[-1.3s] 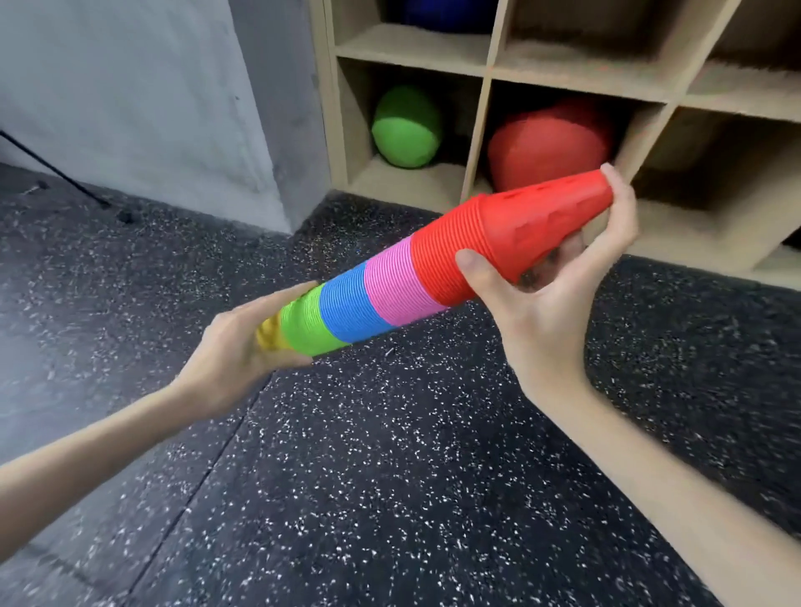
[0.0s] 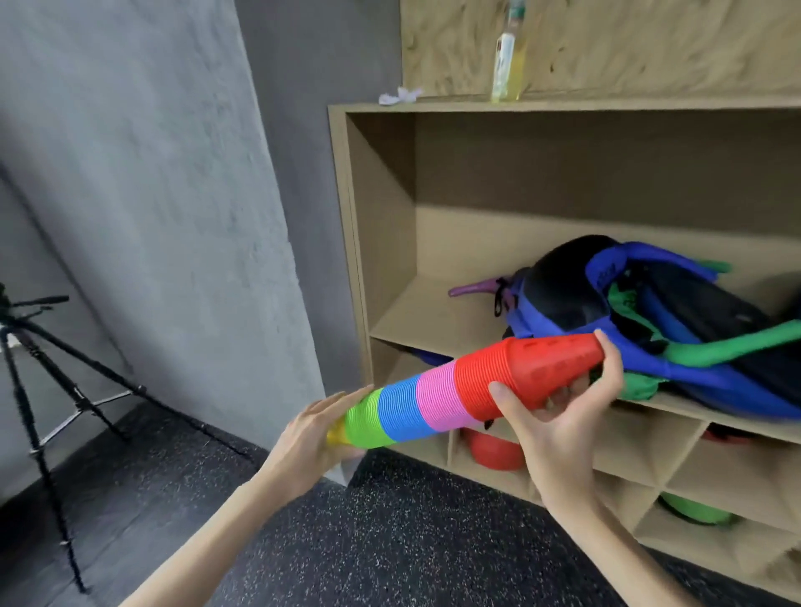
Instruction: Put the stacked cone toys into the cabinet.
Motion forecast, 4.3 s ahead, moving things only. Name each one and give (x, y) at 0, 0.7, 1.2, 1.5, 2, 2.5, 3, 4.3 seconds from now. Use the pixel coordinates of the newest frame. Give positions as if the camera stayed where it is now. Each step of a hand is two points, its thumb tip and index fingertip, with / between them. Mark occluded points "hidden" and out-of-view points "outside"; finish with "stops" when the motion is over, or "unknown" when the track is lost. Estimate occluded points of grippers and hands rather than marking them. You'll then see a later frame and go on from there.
stack of colorful cones: (461, 392) (410, 295) (418, 277) (419, 275) (413, 270) (427, 262) (426, 247) (421, 234)
left hand: (367, 452)/(370, 382) (368, 363)/(376, 320) (393, 332)/(393, 300) (399, 321)/(396, 303) (405, 315)/(396, 300) (419, 301)/(408, 286) (426, 284)/(415, 273) (422, 268)/(412, 265)
right hand: (493, 388)/(590, 328) (412, 274)/(457, 229) (426, 254)/(444, 225) (425, 249)/(440, 227) (413, 250)/(425, 228) (427, 246)/(437, 228) (424, 234)/(431, 214) (417, 224)/(426, 204)

